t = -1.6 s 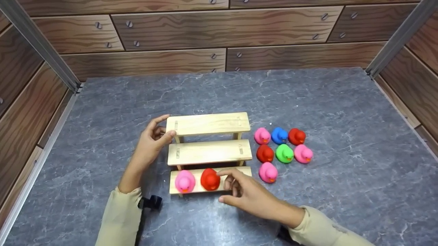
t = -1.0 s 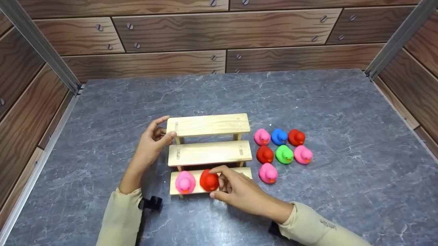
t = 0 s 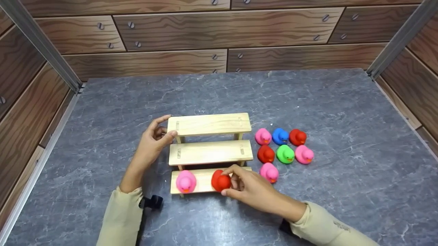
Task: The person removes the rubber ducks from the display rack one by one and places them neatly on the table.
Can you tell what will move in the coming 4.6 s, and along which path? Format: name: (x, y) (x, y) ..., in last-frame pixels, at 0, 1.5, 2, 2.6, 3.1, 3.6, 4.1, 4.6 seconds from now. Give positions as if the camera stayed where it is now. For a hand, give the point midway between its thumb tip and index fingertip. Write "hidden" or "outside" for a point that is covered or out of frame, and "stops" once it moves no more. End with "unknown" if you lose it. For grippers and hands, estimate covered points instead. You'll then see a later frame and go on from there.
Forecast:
red rubber duck: (221, 180) (283, 167) (291, 169) (292, 172) (290, 173) stops
right hand: (228, 186) (290, 173) (298, 174) (297, 175) (295, 176) stops

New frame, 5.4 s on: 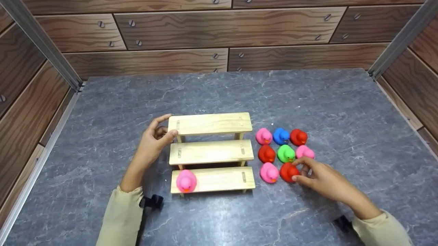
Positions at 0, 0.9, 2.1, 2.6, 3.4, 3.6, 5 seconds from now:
pink rubber duck: (186, 181) (186, 181) (186, 181) (186, 181) (186, 181) (186, 181) (253, 170)
right hand: (295, 173) (265, 172) (210, 181) (199, 180) (193, 186) (193, 187) (260, 176)

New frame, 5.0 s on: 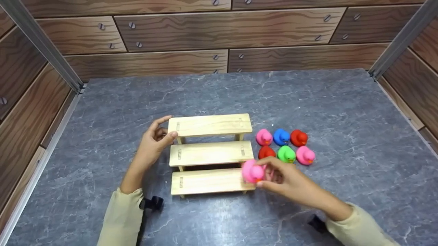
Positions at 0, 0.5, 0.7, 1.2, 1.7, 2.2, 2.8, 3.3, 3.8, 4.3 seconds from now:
pink rubber duck: (253, 172) (277, 169) (283, 170) (297, 169) (311, 171) (319, 173) (319, 177) (314, 176) stops
right hand: (260, 178) (284, 176) (289, 176) (305, 174) (318, 177) (325, 180) (326, 182) (320, 181) stops

